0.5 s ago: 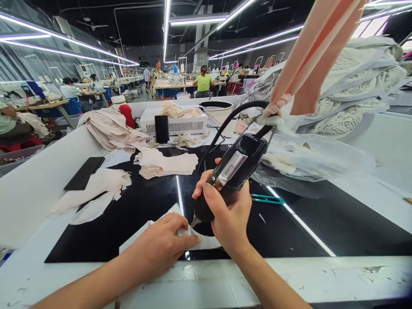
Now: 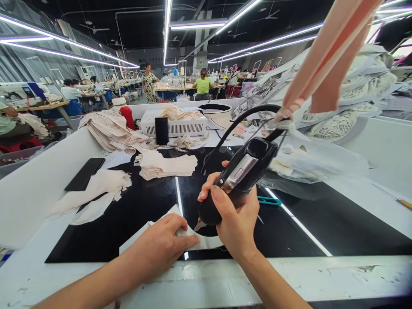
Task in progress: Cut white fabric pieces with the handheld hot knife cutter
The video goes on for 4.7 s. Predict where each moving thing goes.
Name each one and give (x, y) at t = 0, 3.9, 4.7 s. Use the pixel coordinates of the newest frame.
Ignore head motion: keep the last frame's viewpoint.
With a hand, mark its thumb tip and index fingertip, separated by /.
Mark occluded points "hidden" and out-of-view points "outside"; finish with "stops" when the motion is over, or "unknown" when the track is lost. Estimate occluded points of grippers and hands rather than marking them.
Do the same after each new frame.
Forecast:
black handheld hot knife cutter: (238, 180) (255, 154) (255, 154)
white fabric piece: (170, 232) hidden (168, 158)
right hand: (207, 182)/(220, 177) (170, 238)/(165, 196) (185, 150)/(186, 150)

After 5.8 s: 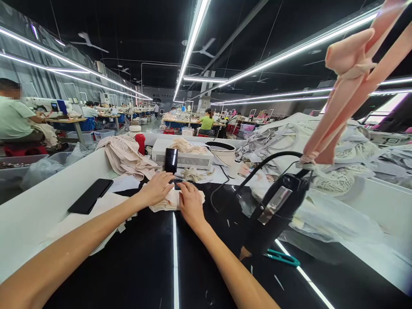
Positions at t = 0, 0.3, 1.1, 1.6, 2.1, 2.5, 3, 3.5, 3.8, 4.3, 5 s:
white fabric piece: (100, 209) (100, 209) (100, 209) (100, 209) (104, 214) (107, 212) (98, 217) (144, 256) (155, 273) (144, 274) (159, 239)
left hand: (171, 185)/(174, 181) (171, 196)/(173, 191) (144, 185)/(144, 187) (114, 200)/(110, 205) (114, 196)/(114, 202) (111, 202)/(109, 206) (107, 186)/(102, 193) unknown
right hand: (175, 193)/(177, 184) (171, 201)/(174, 193) (157, 261)/(154, 246) (157, 286)/(148, 278) (156, 280)/(147, 280) (152, 284)/(141, 285) outside (164, 258)/(164, 226) (173, 249)/(164, 246) (168, 260)/(165, 261) (183, 238)/(184, 252)

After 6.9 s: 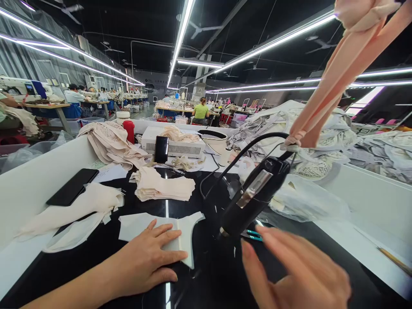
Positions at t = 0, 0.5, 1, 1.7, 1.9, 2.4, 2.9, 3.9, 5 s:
black handheld hot knife cutter: (255, 196) (256, 192) (251, 212) (255, 224) (255, 225) (249, 221) (244, 221) (241, 221) (231, 216)
left hand: (176, 280)/(188, 257) (178, 289)/(190, 260) (173, 265)/(184, 251) (186, 270)/(182, 273) (184, 264)/(181, 272) (184, 261)/(187, 271) (184, 257)/(188, 263) (178, 260)/(184, 270) (182, 270)/(187, 275)
right hand: (238, 242)/(250, 227) (240, 187)/(244, 183) (222, 209)/(235, 192) (227, 227)/(236, 203) (226, 229)/(235, 203) (221, 224)/(229, 205) (218, 227)/(230, 199) (219, 227)/(231, 201) (222, 221)/(234, 198)

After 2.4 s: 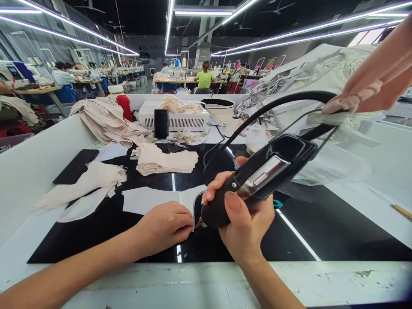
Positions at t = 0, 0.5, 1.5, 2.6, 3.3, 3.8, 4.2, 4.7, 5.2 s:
black handheld hot knife cutter: (257, 179) (252, 180) (253, 180) (245, 175) (241, 177) (240, 178) (262, 185) (293, 177) (296, 184)
white fabric piece: (165, 201) (166, 201) (167, 202) (168, 203) (167, 203) (167, 203) (164, 216) (162, 226) (159, 224)
left hand: (189, 225)/(192, 232) (189, 221)/(193, 226) (183, 224)/(189, 232) (187, 232)/(192, 235) (187, 232)/(193, 234) (186, 232)/(194, 229) (187, 248)/(185, 249) (199, 237)/(206, 237) (203, 242)/(209, 233)
right hand: (224, 188)/(234, 170) (220, 192)/(235, 164) (221, 192)/(237, 166) (225, 185)/(240, 162) (216, 184)/(234, 163) (216, 186)/(233, 164) (229, 193)/(244, 168) (250, 177)/(259, 175) (246, 185)/(260, 181)

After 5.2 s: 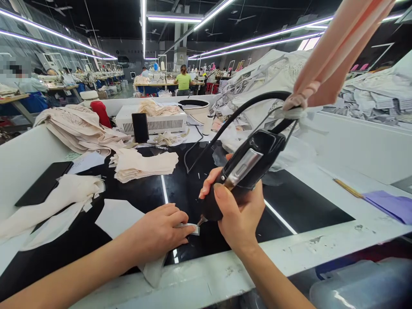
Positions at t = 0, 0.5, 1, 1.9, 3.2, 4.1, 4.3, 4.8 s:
black handheld hot knife cutter: (242, 173) (244, 171) (244, 172) (244, 177) (231, 166) (234, 174) (246, 173) (236, 175)
white fabric piece: (143, 230) (143, 230) (143, 231) (143, 230) (151, 231) stops
left hand: (187, 240)/(193, 230) (186, 237)/(190, 228) (186, 238)/(190, 228) (183, 236)/(190, 229) (180, 237)/(182, 232) stops
right hand: (210, 179)/(223, 174) (214, 177)/(225, 172) (213, 178)/(226, 173) (215, 185)/(224, 179) (204, 172)/(217, 158) (205, 182)/(218, 165) (211, 180)/(226, 163) (206, 183)/(220, 165)

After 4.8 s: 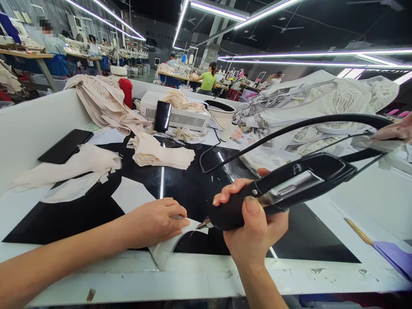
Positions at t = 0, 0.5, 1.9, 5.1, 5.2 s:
black handheld hot knife cutter: (281, 190) (294, 194) (281, 210) (240, 193) (269, 207)
white fabric piece: (158, 218) (157, 217) (150, 204) hidden (154, 204)
left hand: (181, 229)/(186, 227) (180, 228)/(186, 227) (151, 221)/(178, 220) unknown
right hand: (243, 189)/(258, 174) (255, 191)/(268, 180) (233, 206)/(251, 204) (198, 194)/(232, 193) (231, 200)/(248, 197)

